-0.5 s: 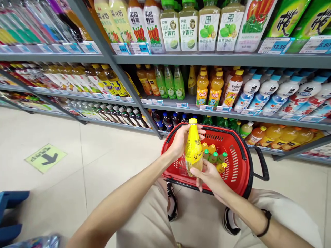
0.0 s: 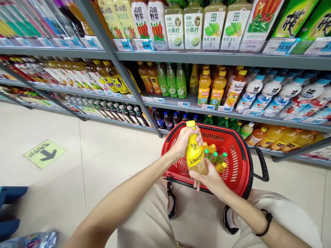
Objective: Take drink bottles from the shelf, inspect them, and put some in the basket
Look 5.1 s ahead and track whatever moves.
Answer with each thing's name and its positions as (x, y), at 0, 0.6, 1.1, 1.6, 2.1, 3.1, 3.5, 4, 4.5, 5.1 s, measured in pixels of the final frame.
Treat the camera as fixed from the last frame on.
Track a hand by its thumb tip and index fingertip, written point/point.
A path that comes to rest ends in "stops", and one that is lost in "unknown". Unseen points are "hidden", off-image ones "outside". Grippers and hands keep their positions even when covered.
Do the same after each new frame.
yellow Schweppes bottle: (195, 152) (190, 153) (192, 151) (193, 150) (194, 149) (196, 146) (194, 145) (196, 146) (195, 144) (191, 141)
left hand: (200, 131)/(195, 135) (181, 115)/(189, 127) (173, 115)/(195, 119) (174, 115)/(197, 119) (180, 115)/(195, 117) (182, 113)/(185, 115) (179, 111)/(182, 114) (180, 114)/(181, 116) (179, 115)/(180, 116) (170, 113)/(180, 115)
right hand: (188, 172)/(196, 163) (198, 163)/(195, 169) (198, 162)/(196, 163) (195, 166)/(201, 157) (205, 155)/(198, 158) (212, 151)/(195, 157) (209, 152)/(194, 158) (215, 152)/(198, 173) (215, 151)/(197, 175) (204, 160)/(200, 155)

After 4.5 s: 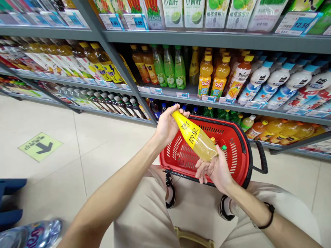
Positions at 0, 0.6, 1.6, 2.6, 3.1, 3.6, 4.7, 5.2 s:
yellow Schweppes bottle: (195, 137) (191, 134) (187, 138) (200, 140) (203, 149) (210, 161) (213, 162) (213, 162)
left hand: (178, 105)/(179, 107) (168, 103)/(179, 106) (159, 102)/(181, 107) (202, 121)/(194, 128) (207, 144)/(197, 144) (209, 161)/(207, 156) (214, 122)/(211, 123) (208, 86)/(199, 76)
right hand: (216, 145)/(197, 169) (204, 154)/(200, 149) (200, 158)/(206, 145) (215, 146)/(201, 152) (193, 182)/(190, 176) (201, 178)/(198, 175) unknown

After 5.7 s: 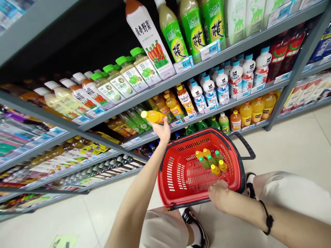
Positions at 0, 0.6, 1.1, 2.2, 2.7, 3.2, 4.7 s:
orange Qoo juice bottle: (155, 117) (175, 154) (165, 160) (162, 175) stops
left hand: (166, 117)/(155, 116) (180, 152)/(176, 148) (163, 158)/(165, 151) (145, 169)/(158, 158) (147, 164)/(159, 157) (150, 163)/(160, 157) (151, 163)/(162, 156)

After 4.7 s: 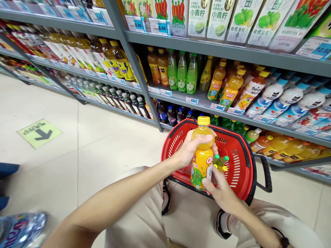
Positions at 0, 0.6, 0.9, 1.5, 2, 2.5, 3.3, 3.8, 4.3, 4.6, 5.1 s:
orange Qoo juice bottle: (202, 154) (202, 155) (202, 155) (201, 155) (199, 142) (200, 141) (201, 139) (203, 140) (203, 140) (203, 138) (205, 140)
left hand: (211, 137)/(217, 136) (212, 138)/(217, 136) (212, 138)/(217, 137) (211, 137)/(214, 136) (195, 114)/(200, 120) (189, 110)/(200, 117) (192, 112)/(197, 116) (193, 113)/(197, 116) (194, 113)/(196, 115) (191, 111)/(196, 114) (192, 110)/(196, 116)
right hand: (201, 179)/(197, 165) (200, 179)/(197, 166) (200, 179)/(197, 166) (200, 178)/(197, 167) (212, 164)/(205, 162) (205, 170)/(208, 155) (209, 165)/(222, 149) (213, 164)/(224, 150) (214, 165)/(224, 152) (213, 164)/(222, 152) (229, 151)/(213, 160)

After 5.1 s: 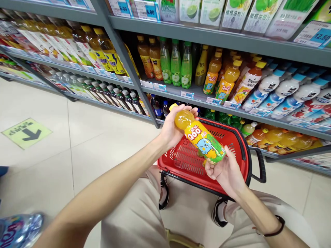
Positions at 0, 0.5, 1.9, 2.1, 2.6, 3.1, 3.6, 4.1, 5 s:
orange Qoo juice bottle: (199, 135) (202, 137) (195, 137) (194, 140) stops
left hand: (185, 104)/(190, 110) (185, 106)/(190, 112) (184, 111)/(184, 113) (187, 114)/(186, 116) (186, 110)/(190, 115) (183, 107)/(188, 114) stops
right hand: (224, 145)/(208, 155) (226, 146)/(209, 169) (204, 161)/(212, 143) (209, 155)/(202, 151) (214, 154)/(201, 155) (213, 153)/(204, 152) (213, 153)/(204, 151) (214, 153)/(205, 151) (214, 154)/(204, 155)

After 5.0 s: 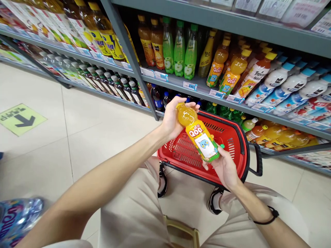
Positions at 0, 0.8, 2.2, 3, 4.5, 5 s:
orange Qoo juice bottle: (198, 133) (200, 133) (202, 134) (198, 139) (192, 146) (197, 155)
left hand: (186, 98)/(194, 104) (185, 96)/(191, 105) (188, 96)/(192, 106) (193, 112)/(186, 120) (195, 146)/(193, 142) (199, 155)/(198, 151)
right hand: (217, 146)/(206, 147) (218, 146)/(207, 144) (207, 158)/(219, 139) (199, 160)/(207, 140) (218, 192)/(216, 189) (233, 191)/(224, 190)

